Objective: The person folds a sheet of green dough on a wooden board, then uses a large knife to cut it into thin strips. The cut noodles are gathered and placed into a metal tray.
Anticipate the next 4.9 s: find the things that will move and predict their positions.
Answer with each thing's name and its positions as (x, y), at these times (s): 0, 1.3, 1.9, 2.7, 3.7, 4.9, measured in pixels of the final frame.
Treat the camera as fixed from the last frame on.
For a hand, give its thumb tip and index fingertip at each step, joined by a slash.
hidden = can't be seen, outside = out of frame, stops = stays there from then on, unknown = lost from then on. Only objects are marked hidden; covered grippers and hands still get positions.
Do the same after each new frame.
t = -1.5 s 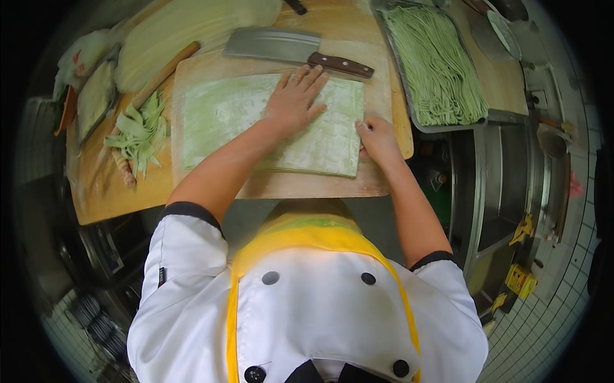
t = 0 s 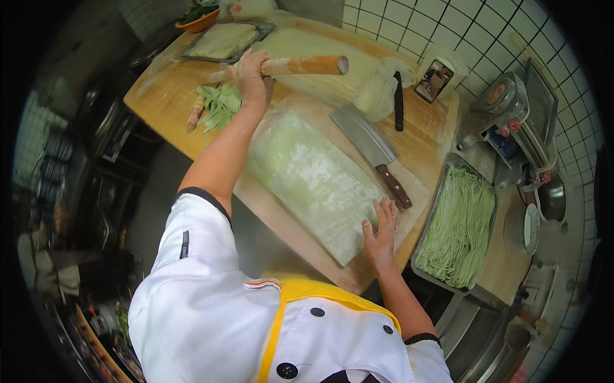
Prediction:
long wooden rolling pin: (278, 67) (386, 160) (328, 188) (327, 182) (362, 190) (338, 183)
cleaver with brown handle: (372, 148) (372, 148) (372, 148) (398, 158) (469, 181) (412, 196)
left hand: (270, 73)/(274, 60) (301, 132)/(293, 109) (328, 161)/(306, 142) (310, 146)/(297, 128) (430, 219)/(421, 209) (315, 140)/(298, 124)
right hand: (366, 226)/(375, 203) (406, 230)/(413, 206) (401, 203)/(401, 182) (414, 213)/(414, 200) (462, 223)/(464, 210) (424, 235)/(419, 223)

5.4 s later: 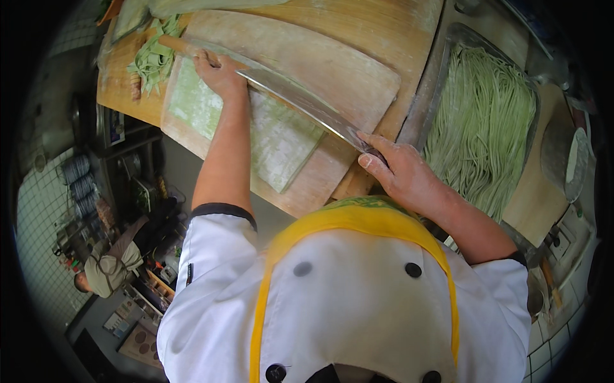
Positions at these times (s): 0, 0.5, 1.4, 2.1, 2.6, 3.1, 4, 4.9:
long wooden rolling pin: (273, 94) (257, 85) (262, 87) (259, 83) (268, 87) (271, 82) (274, 96) (268, 87)
cleaver with brown handle: (312, 108) (304, 101) (287, 91) (241, 66) (214, 53) (245, 46) (316, 107) (218, 55)
left hand: (223, 55)/(204, 49) (209, 52)/(191, 50) (204, 52)/(199, 45) (198, 50)/(203, 42) (207, 50)/(202, 44) (214, 47)/(196, 48) (220, 57)/(203, 55) (234, 56)/(204, 56)
right hand: (364, 158)/(364, 136) (366, 156)/(364, 134) (354, 145)/(352, 125) (285, 97)/(293, 92) (223, 61)/(243, 72) (289, 66)/(294, 65) (369, 158)/(367, 141) (235, 67)/(253, 75)

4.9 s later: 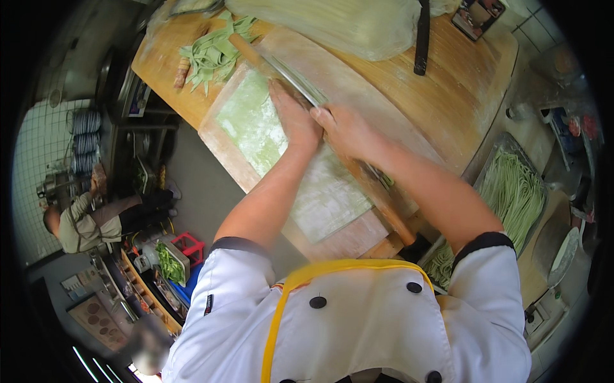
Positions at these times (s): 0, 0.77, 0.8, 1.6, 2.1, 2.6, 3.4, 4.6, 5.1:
cleaver with brown handle: (305, 92) (372, 182) (371, 182) (355, 155) (305, 94) (310, 64) (379, 192) (269, 68) (368, 169)
left hand: (306, 92)/(275, 79) (296, 90)/(269, 79) (295, 89)/(269, 78) (293, 91)/(270, 76) (304, 95)/(274, 80) (304, 91)/(275, 78) (293, 90)/(272, 75) (309, 101)/(279, 84) (299, 93)/(269, 81)
right hand: (314, 110)/(323, 122) (404, 229)/(402, 210) (404, 234)/(403, 214) (386, 207)/(384, 190) (316, 111)/(322, 120) (333, 93)/(339, 109) (407, 248)/(408, 227) (276, 72)/(291, 89) (397, 218)/(395, 197)

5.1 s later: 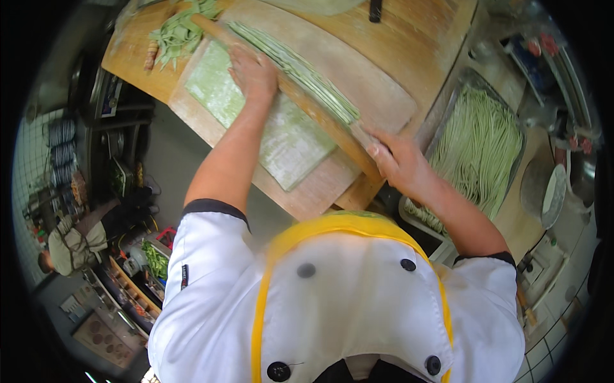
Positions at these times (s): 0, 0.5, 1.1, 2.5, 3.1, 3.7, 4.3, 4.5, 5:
cleaver with brown handle: (331, 101) (347, 129) (289, 71) (333, 119) (251, 44) (306, 80) (334, 124) (317, 104) (232, 36)
right hand: (367, 143)/(363, 128) (383, 178)/(380, 163) (311, 94)/(313, 94) (371, 166)/(366, 152) (265, 55)/(273, 70) (347, 118)/(341, 113) (374, 174)/(370, 162) (352, 147)/(350, 140) (240, 41)/(257, 55)

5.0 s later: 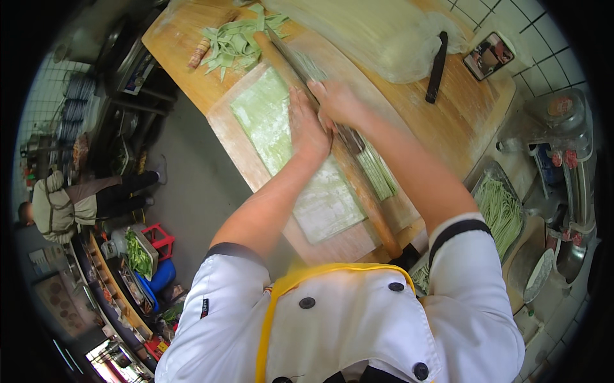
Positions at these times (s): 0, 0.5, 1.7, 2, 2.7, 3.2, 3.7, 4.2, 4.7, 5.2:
long wooden rolling pin: (336, 144) (332, 143) (326, 142) (325, 146) (321, 154) (322, 147) (330, 142) (330, 137) (300, 165) (298, 156)
cleaver with brown handle: (301, 75) (380, 143) (339, 133) (299, 72) (372, 203) (371, 199) (329, 117) (331, 81) (344, 234) (324, 187)
left hand: (323, 113)/(300, 90) (318, 81)/(289, 64) (300, 87)/(284, 75) unknown
right hand: (309, 83)/(318, 103) (395, 189)/(389, 180) (356, 164)/(352, 158) (309, 80)/(318, 103) (392, 258)/(392, 239) (393, 244)/(389, 230) (346, 144)/(345, 149) (348, 115)/(345, 123) (368, 285)/(369, 263) (345, 235)/(343, 218)

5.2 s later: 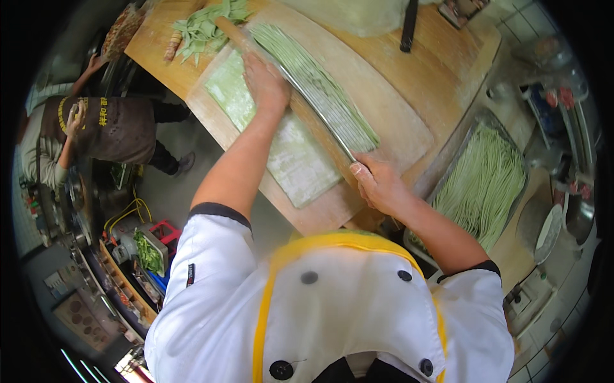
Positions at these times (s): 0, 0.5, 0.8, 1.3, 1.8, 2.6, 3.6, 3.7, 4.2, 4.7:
long wooden rolling pin: (298, 106) (310, 99) (310, 108) (311, 126) (306, 112) (314, 108) (303, 123) (304, 120) (307, 111) (309, 112)
cleaver with brown handle: (326, 122) (260, 35) (298, 57) (366, 170) (331, 122) (319, 70) (354, 161) (345, 146) (285, 67) (329, 95)
left hand: (272, 63)/(251, 53) (288, 64)/(261, 52) (287, 69)/(259, 58) (280, 68)/(258, 58) (281, 70)/(257, 58) (289, 68)/(262, 57) (276, 64)/(259, 53) (278, 65)/(259, 53) (286, 70)/(261, 58) (285, 69)/(259, 58)
right hand: (355, 165)/(351, 153) (270, 42)/(283, 60) (322, 86)/(322, 93) (396, 226)/(393, 208) (356, 164)/(354, 154) (342, 103)/(343, 111) (383, 213)/(380, 199) (374, 197)/(370, 185) (294, 79)/(303, 94) (349, 129)/(347, 123)

